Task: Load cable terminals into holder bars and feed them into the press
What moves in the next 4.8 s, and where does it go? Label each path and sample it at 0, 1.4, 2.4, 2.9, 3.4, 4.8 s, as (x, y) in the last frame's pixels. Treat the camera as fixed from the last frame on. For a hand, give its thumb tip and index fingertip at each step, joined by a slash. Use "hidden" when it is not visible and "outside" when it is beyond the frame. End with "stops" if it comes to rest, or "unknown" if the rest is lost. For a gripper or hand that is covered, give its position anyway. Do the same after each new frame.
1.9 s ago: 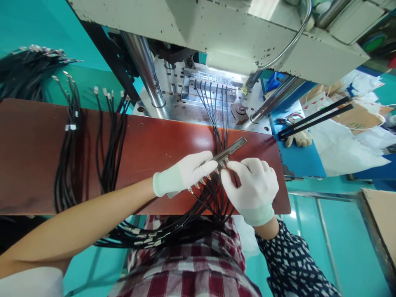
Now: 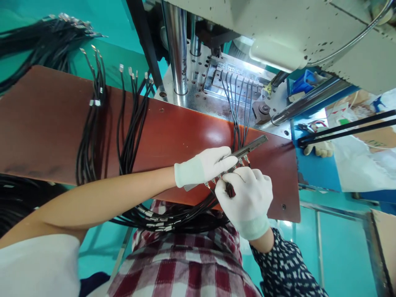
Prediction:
metal terminal holder bar: (230, 159) (247, 166) (232, 158) stops
metal terminal holder bar: (238, 78) (238, 78) hidden hidden hidden (228, 126)
bundle of black cables with terminals: (164, 226) (195, 279) (248, 224) stops
bundle of black cables with terminals: (183, 215) (183, 215) (222, 171) (225, 166) (230, 179) outside
left hand: (238, 158)/(224, 166) (262, 167)/(242, 169) (243, 100)/(249, 105) (246, 100)/(247, 103) (276, 182)/(254, 196) unknown
right hand: (227, 176)/(225, 183) (274, 168)/(266, 167) unknown

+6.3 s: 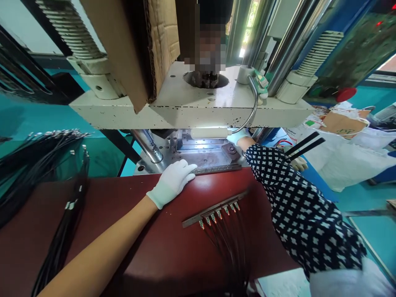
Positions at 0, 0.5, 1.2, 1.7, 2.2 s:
metal terminal holder bar: (210, 170) (211, 170) (210, 172) (210, 173) (217, 175)
white plastic sprue scrap: hidden hidden (228, 140) (365, 208) hidden
left hand: (194, 174)/(195, 168) (193, 174)/(194, 166) (188, 172)/(191, 169) (188, 176)/(190, 172) (206, 190)/(203, 186)

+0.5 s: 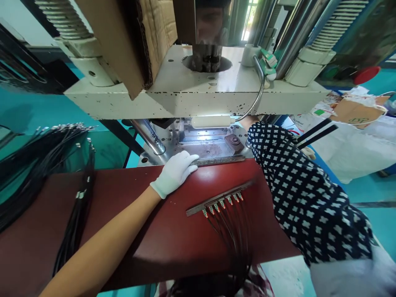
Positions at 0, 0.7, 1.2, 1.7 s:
white plastic sprue scrap: hidden (231, 131) (378, 200) hidden
left hand: (196, 165)/(197, 158) (191, 163)/(194, 160) (191, 167)/(193, 164) (209, 180)/(206, 177)

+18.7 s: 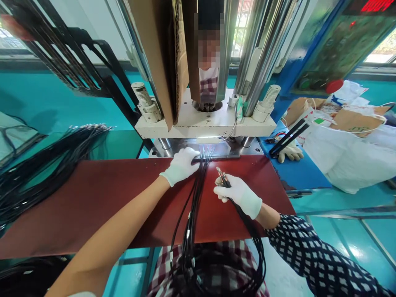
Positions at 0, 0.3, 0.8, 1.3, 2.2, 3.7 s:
metal terminal holder bar: (205, 158) (201, 163) (155, 178) (204, 174) (200, 173) (200, 174)
bundle of black cables with terminals: (213, 285) (211, 285) (207, 287) (204, 282) (198, 276) (199, 277)
left hand: (197, 160)/(198, 154) (186, 167)/(187, 164) (150, 184)/(144, 192) (205, 174)/(205, 188) (201, 178)/(196, 190) (200, 178)/(195, 190)
right hand: (214, 190)/(216, 186) (216, 205)/(212, 200) (209, 206)/(217, 213) (200, 203)/(204, 207) (195, 203)/(199, 210) (199, 196)/(202, 198)

